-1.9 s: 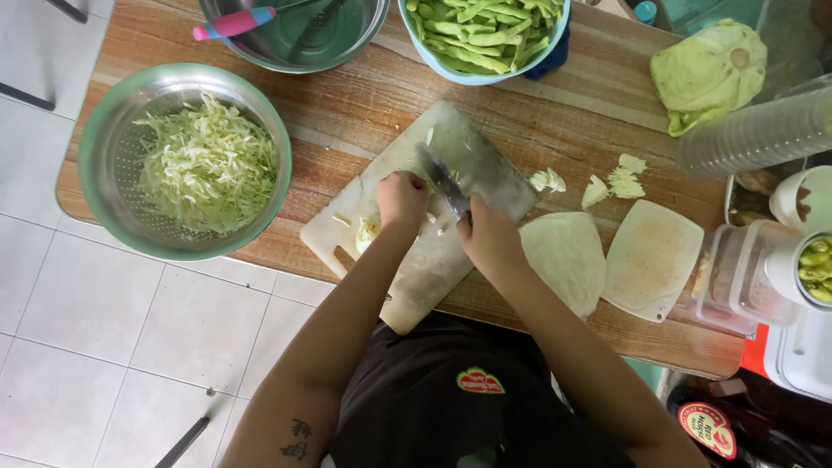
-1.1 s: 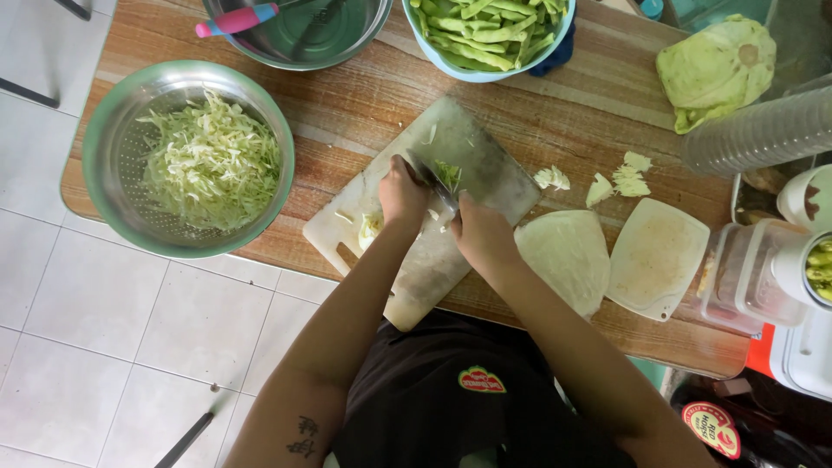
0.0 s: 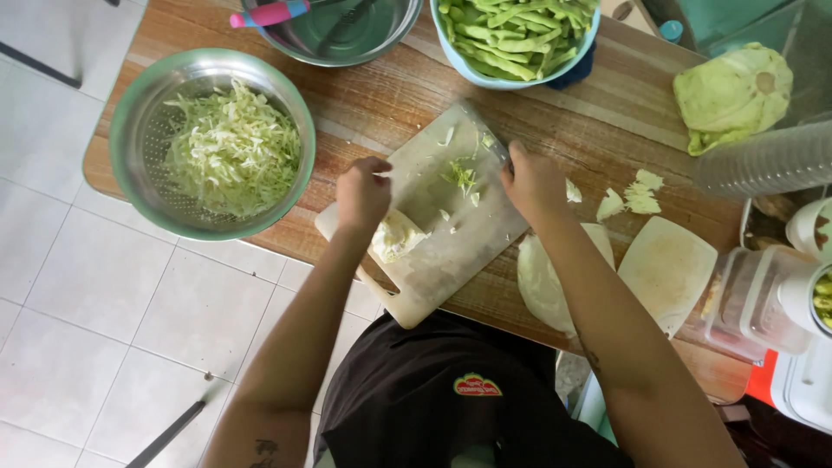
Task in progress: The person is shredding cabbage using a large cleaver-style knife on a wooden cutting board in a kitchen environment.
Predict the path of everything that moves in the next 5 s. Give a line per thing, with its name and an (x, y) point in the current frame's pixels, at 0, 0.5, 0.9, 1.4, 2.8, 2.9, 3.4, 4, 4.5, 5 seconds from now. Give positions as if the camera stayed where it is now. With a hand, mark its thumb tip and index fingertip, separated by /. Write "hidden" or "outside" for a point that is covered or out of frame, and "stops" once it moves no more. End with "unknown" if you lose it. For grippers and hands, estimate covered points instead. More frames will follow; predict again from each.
cleaver-style knife with black handle: (491, 143) (496, 167) (485, 196) (464, 216) (436, 239) (436, 236) (442, 240) (446, 243) (433, 238) (431, 239)
pale cabbage wedge: (397, 235) (397, 235) (397, 235) (397, 235) (428, 218) (430, 217) (427, 227) (437, 228) (446, 222) (444, 212)
left hand: (384, 182)/(388, 170) (364, 212)/(359, 211) (421, 196)/(424, 193) (399, 206)/(388, 176) (428, 250)/(407, 215) (422, 248)/(407, 217) (421, 282)/(419, 226) (396, 264)/(418, 227) (412, 269)/(417, 240) (411, 274)/(425, 244)
right hand: (507, 166)/(518, 166) (509, 199)/(518, 200) (500, 218)/(509, 229) (480, 245)/(487, 249) (458, 277)/(459, 264) (462, 275)/(461, 264) (464, 277)/(465, 270) (463, 275)/(468, 271) (460, 282)/(462, 271) (467, 284)/(460, 269)

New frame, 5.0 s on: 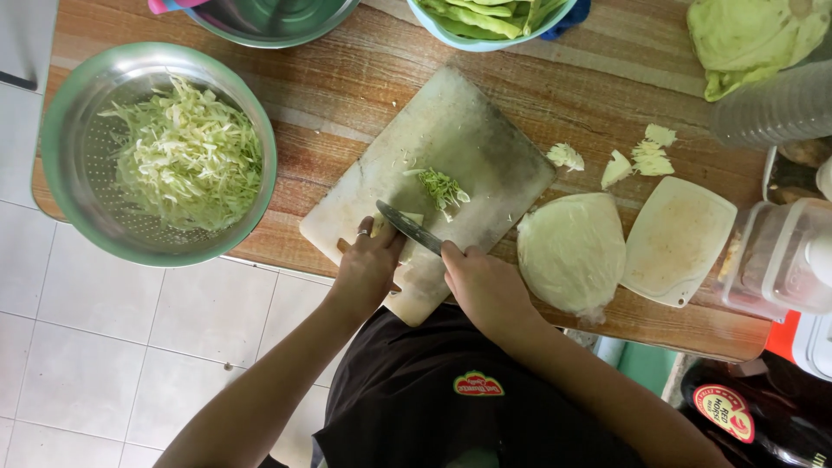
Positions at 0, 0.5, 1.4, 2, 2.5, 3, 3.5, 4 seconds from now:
cleaver-style knife with black handle: (413, 229) (432, 226) (413, 225) (420, 233) (429, 216) (407, 225) (407, 239) (406, 227)
left hand: (396, 267)/(407, 235) (394, 265)/(403, 231) (398, 293)/(412, 235) (409, 275)/(418, 240) (401, 256)/(413, 237) (405, 256)/(415, 241) (399, 253)/(408, 242) (398, 252)/(407, 242)
right hand: (456, 273)/(448, 258) (458, 249)/(460, 245) (448, 266)/(452, 257) (453, 271)/(455, 262) (459, 254)/(463, 245) (437, 259)/(446, 258) (442, 279)/(449, 273) (432, 268)/(440, 257)

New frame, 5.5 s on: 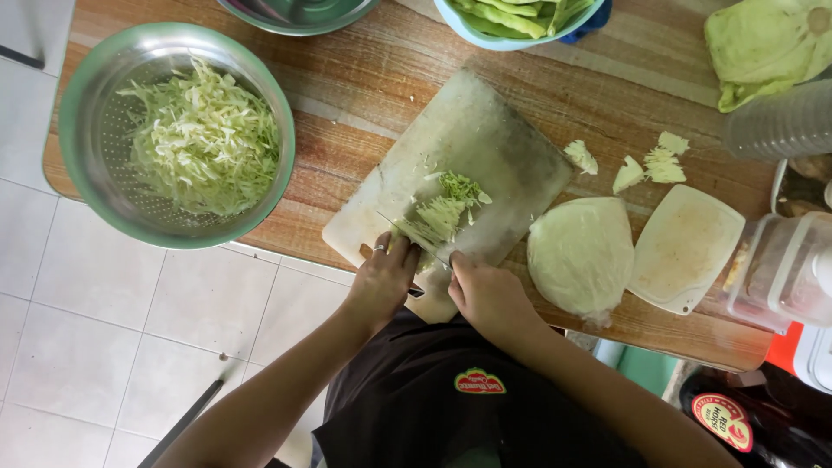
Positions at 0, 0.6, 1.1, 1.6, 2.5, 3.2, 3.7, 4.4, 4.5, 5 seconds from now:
cleaver-style knife with black handle: (416, 243) (444, 218) (437, 231) (435, 226) (423, 243) (417, 244) (434, 232) (423, 228) (438, 220) (442, 227)
left hand: (413, 260)/(421, 249) (413, 261)/(424, 247) (415, 261)/(421, 246) (409, 256)/(416, 239) (412, 263)/(413, 245) (423, 267)/(413, 246) (429, 270)/(412, 246) (422, 266)/(412, 245) (421, 269)/(413, 250) (408, 249)/(418, 234)
right hand: (453, 282)/(456, 272) (468, 252)/(478, 250) (470, 273)/(473, 261) (456, 267)/(463, 259) (458, 283)/(464, 279) (451, 283)/(452, 267) (461, 271)/(469, 263) (453, 262)/(459, 252) (470, 258)/(482, 244) (475, 261)/(479, 248)

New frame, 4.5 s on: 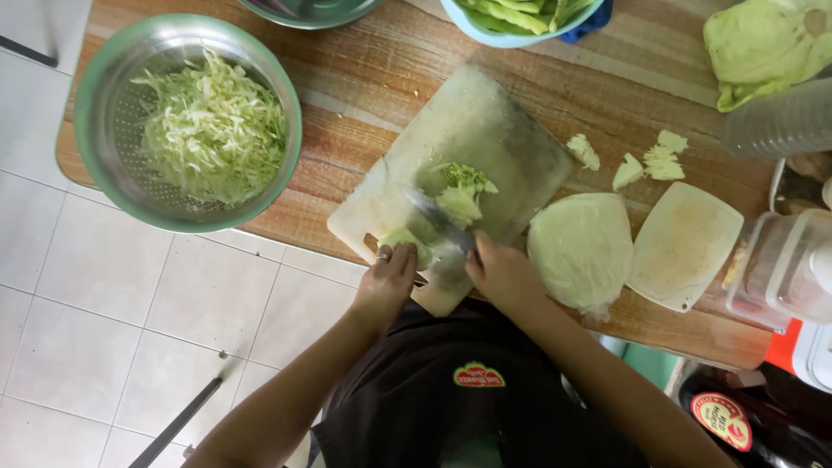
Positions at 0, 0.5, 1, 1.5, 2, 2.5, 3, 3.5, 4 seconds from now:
cleaver-style knife with black handle: (439, 218) (444, 225) (419, 211) (416, 218) (420, 225) (422, 212) (423, 230) (427, 224) (429, 214)
pale cabbage wedge: (404, 244) (410, 227) (408, 228) (411, 235) (409, 234) (407, 229) (411, 244) (411, 242) (414, 234)
left hand: (423, 266)/(414, 247) (410, 245)/(420, 231) (416, 242)/(424, 230) (399, 235)/(412, 232) (398, 242)/(413, 232) (398, 238)/(409, 232) stops
right hand: (471, 256)/(482, 243) (475, 258)/(480, 245) (448, 252)/(453, 244) (445, 260)/(450, 255) (454, 270)/(460, 266) (444, 249)/(456, 254) (455, 272)/(461, 268) (458, 266)/(464, 264) (462, 248)/(465, 247)

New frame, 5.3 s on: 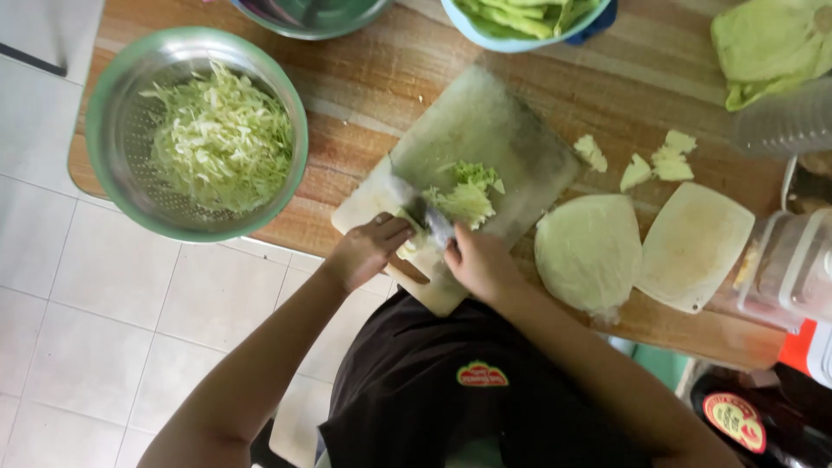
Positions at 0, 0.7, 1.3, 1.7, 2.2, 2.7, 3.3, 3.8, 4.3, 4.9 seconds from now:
cleaver-style knife with black handle: (424, 212) (405, 217) (442, 210) (417, 214) (417, 215) (420, 218) (417, 218) (419, 208) (420, 226) (423, 231)
left hand: (396, 238)/(411, 232) (400, 237)/(407, 232) (405, 232)/(406, 222) (401, 231)/(407, 223) (407, 235)/(409, 227) (405, 237)/(411, 227) (405, 238)/(409, 229) (409, 243)/(411, 232) (414, 247)/(406, 234) (416, 249)/(404, 236)
right hand: (444, 244)/(456, 247) (435, 254)/(444, 252) (468, 249)/(474, 243) (446, 252)/(450, 245) (446, 258)/(454, 251) (452, 257)/(458, 252) (450, 255)/(454, 246) (444, 244)/(453, 241) (453, 264)/(456, 256) (455, 268)/(458, 255)

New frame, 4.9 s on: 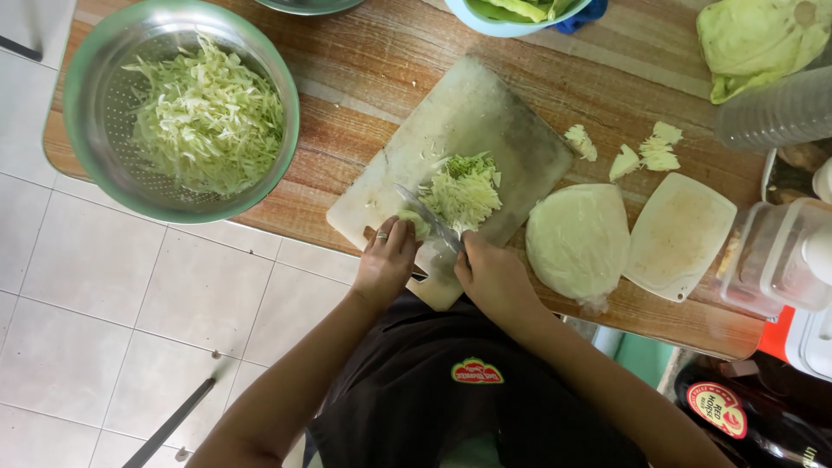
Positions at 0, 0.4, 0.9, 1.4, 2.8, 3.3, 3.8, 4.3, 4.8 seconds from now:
cleaver-style knife with black handle: (432, 218) (428, 212) (428, 216) (424, 219) (427, 221) (436, 213) (419, 219) (426, 219) (414, 215)
right hand: (463, 256)/(465, 244) (460, 251)/(464, 245) (464, 254)/(466, 242) (455, 264)/(458, 245) (454, 265)/(461, 248) (460, 252)/(466, 239) (449, 264)/(455, 250) (452, 263)/(463, 257) (440, 259)/(448, 236)

